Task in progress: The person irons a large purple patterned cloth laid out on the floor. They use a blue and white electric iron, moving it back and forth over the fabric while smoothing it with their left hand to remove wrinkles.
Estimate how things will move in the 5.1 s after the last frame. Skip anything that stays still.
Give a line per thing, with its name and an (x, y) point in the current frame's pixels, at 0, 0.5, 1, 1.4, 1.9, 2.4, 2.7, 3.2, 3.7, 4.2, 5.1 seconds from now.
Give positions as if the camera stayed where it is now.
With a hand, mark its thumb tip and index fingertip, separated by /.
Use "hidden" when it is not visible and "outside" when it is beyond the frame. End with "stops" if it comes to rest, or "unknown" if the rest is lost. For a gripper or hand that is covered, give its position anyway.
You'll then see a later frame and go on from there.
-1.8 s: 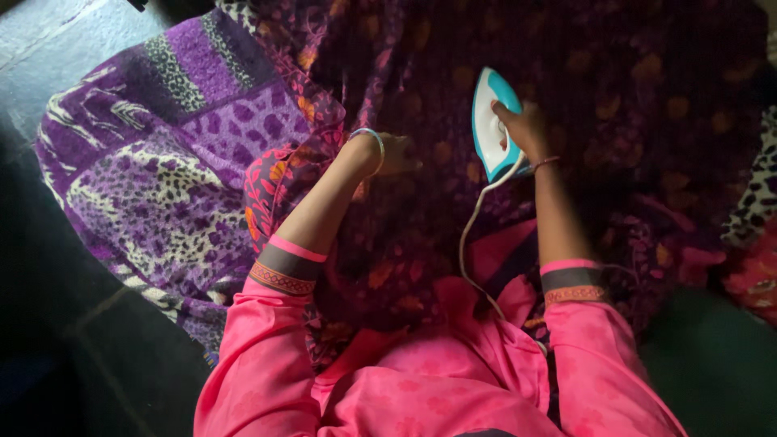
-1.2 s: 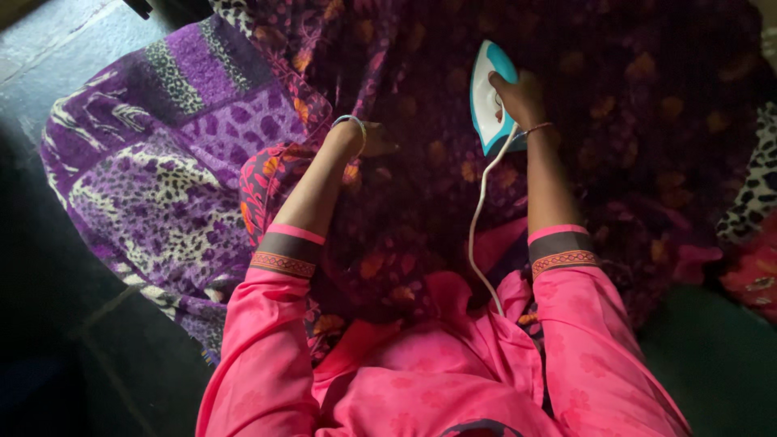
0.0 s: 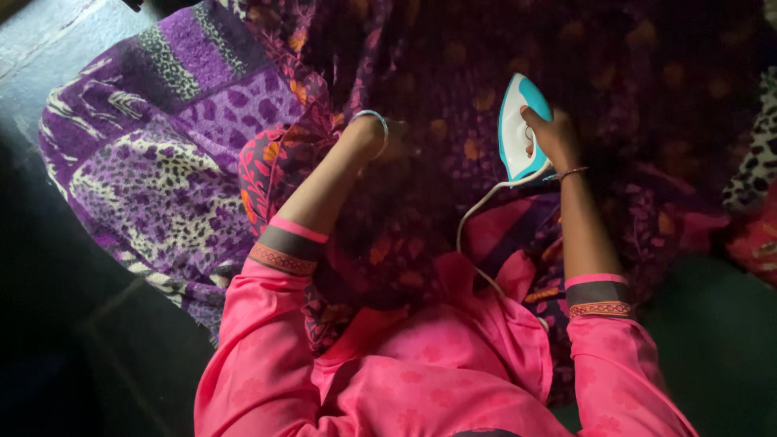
blue and white electric iron: (523, 129) (509, 61) (510, 71) (525, 125) (524, 106) (509, 49) (506, 52) (531, 119) (653, 92) (594, 117) (594, 57)
left hand: (419, 152)/(408, 140) (423, 157)/(416, 136) (374, 160)/(404, 148) (407, 160)/(412, 148) (422, 158)/(422, 141) (404, 162)/(419, 139) (381, 166)/(408, 136) (385, 160)/(413, 137) (470, 128)/(482, 101) (497, 100)/(500, 69) (495, 99)/(502, 68)
right hand: (522, 109)/(528, 125) (507, 35)/(513, 54) (505, 48)/(513, 68) (523, 108)/(529, 124) (525, 81)/(529, 95) (508, 21)/(512, 39) (504, 27)/(512, 46) (527, 103)/(535, 116) (672, 74)/(658, 82) (600, 93)/(600, 114) (597, 25)/(598, 50)

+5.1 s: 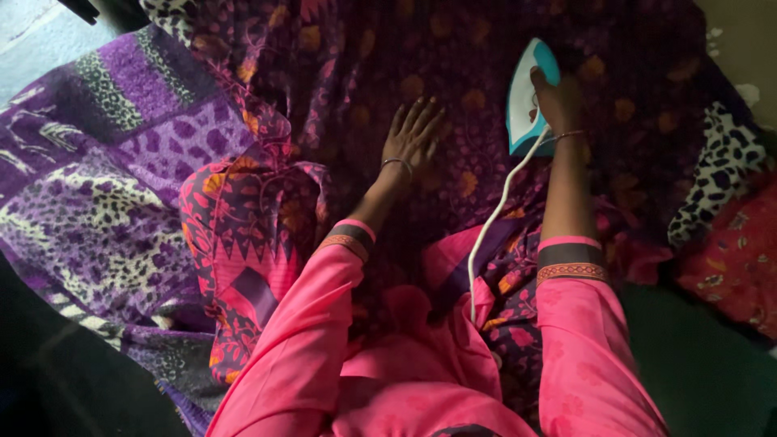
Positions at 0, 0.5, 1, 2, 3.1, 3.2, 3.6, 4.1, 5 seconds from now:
blue and white electric iron: (532, 98) (533, 151) (538, 164) (531, 101) (507, 162) (505, 158) (509, 102) (503, 114) (473, 153)
dark purple floral cloth: (495, 127) (495, 127) (495, 127) (495, 127) (479, 129) (478, 126) (484, 123) stops
left hand: (436, 137)/(442, 105) (435, 154)/(436, 121) (437, 165)/(435, 131) (440, 164)/(440, 127) (342, 194)/(347, 171) (346, 192)/(350, 170) (356, 201)/(355, 181) (351, 201)/(357, 192) (350, 216)/(354, 199)
right hand: (533, 68)/(535, 91) (527, 133)/(536, 153) (534, 145)/(537, 158) (530, 74)/(532, 95) (506, 142)/(510, 160) (504, 139)/(508, 153) (513, 75)/(514, 95) (505, 84)/(509, 106) (469, 129)/(478, 148)

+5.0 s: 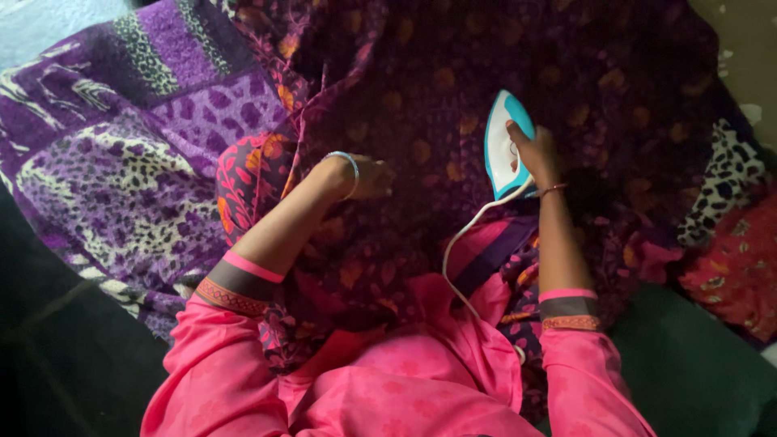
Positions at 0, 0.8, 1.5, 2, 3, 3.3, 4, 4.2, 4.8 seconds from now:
blue and white electric iron: (509, 146) (496, 80) (506, 166) (482, 151) (474, 124) (483, 99) (466, 144) (458, 164) (474, 143)
left hand: (390, 194)/(391, 179) (387, 178)/(381, 168) (384, 188)/(379, 173) (491, 152)/(460, 129) (502, 100)/(477, 85) (515, 78)/(490, 56) (493, 121)/(466, 102) (481, 145)/(460, 125) (499, 120)/(481, 103)
right hand: (508, 122)/(513, 141) (493, 50)/(498, 72) (503, 147)/(508, 166) (506, 154)/(484, 147) (576, 128)/(562, 121) (572, 127)/(560, 120) (573, 128)/(560, 125) (574, 131)/(562, 126) (561, 131)/(552, 127)

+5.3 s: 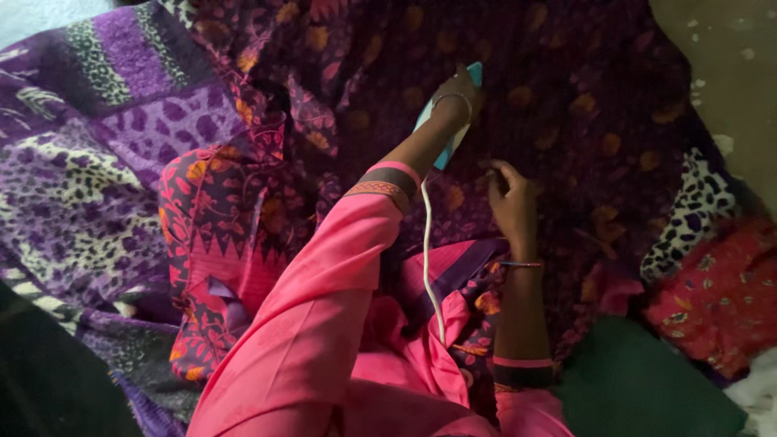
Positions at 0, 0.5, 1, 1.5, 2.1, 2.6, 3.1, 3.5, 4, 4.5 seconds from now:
blue and white electric iron: (448, 117) (443, 119) (427, 181) (424, 195) (457, 138) (457, 129) (438, 174) (416, 191) (424, 170) (447, 118)
left hand: (481, 90)/(458, 67) (473, 94)/(451, 73) (451, 160)/(430, 140) (447, 177)/(432, 159) (484, 113)/(464, 98) (492, 100)/(464, 87) (466, 153)/(444, 133) (429, 164)/(420, 163) (368, 221)/(367, 206) (366, 222)/(374, 202)
right hand: (491, 171)/(490, 161) (495, 171)/(494, 161) (501, 175)/(494, 169) (498, 176)/(491, 170) (483, 177)/(485, 172) (482, 170)/(482, 173) (469, 181)/(473, 172) (434, 181)/(427, 176) (434, 148)/(434, 152) (456, 92)/(456, 109)

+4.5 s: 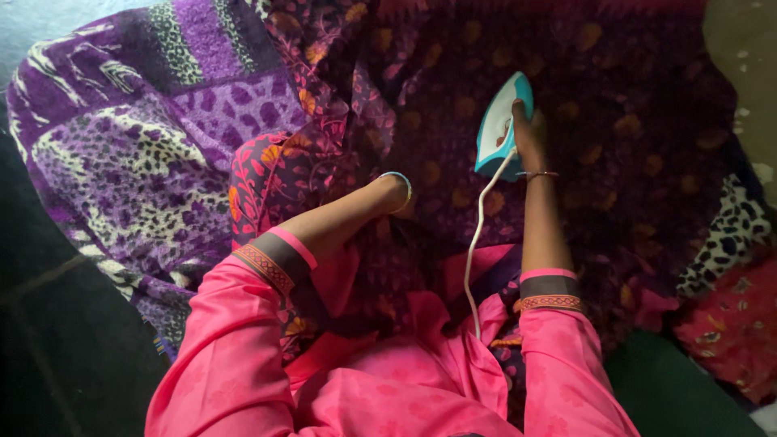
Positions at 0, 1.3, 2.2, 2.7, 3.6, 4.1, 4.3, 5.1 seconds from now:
blue and white electric iron: (504, 126) (506, 148) (506, 152) (508, 185) (504, 100) (505, 134) (505, 166) (520, 162)
left hand: (415, 219)/(422, 200) (424, 261)/(416, 254) (413, 226)/(409, 214) (415, 214)/(403, 205) (406, 218)/(400, 215) (408, 208)/(399, 204) (410, 209)/(401, 203) (425, 218)/(410, 212)
right hand: (517, 102)/(513, 119) (521, 126)/(512, 137) (518, 131)/(511, 142) (522, 168)/(515, 174) (517, 72)/(510, 84) (515, 110)/(510, 121) (515, 144)/(509, 154) (538, 139)/(529, 148)

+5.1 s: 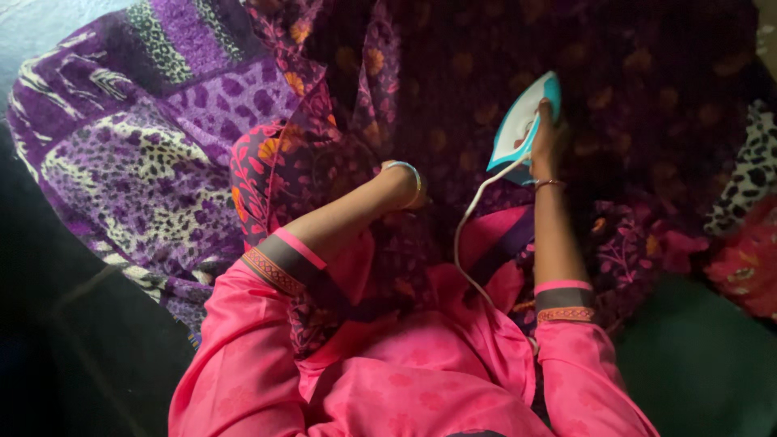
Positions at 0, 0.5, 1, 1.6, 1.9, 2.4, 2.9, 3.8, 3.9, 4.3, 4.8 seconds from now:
blue and white electric iron: (527, 129) (550, 70) (549, 83) (541, 148) (545, 145) (561, 94) (566, 64) (556, 105) (552, 119) (540, 147) (545, 118)
dark purple floral cloth: (524, 114) (520, 101) (517, 106) (517, 117) (518, 114) (518, 103) (513, 99) (515, 116) (515, 120) (515, 119) (514, 110)
left hand: (432, 202)/(417, 197) (423, 194)/(409, 190) (407, 186)/(402, 181) (339, 128)/(337, 116) (318, 108)/(301, 80) (335, 116)/(310, 93) (341, 116)/(312, 120) (339, 119)/(312, 111) (341, 120)/(316, 111) (347, 119)/(320, 110) (346, 115)/(322, 112)
right hand: (544, 101)/(535, 112) (572, 36)/(560, 52) (565, 47)/(557, 64) (556, 129)/(549, 139) (559, 123)/(552, 134) (578, 64)/(568, 79) (588, 28)/(583, 40) (573, 77)/(564, 91) (566, 92)/(559, 105) (553, 126)/(548, 137) (562, 90)/(554, 104)

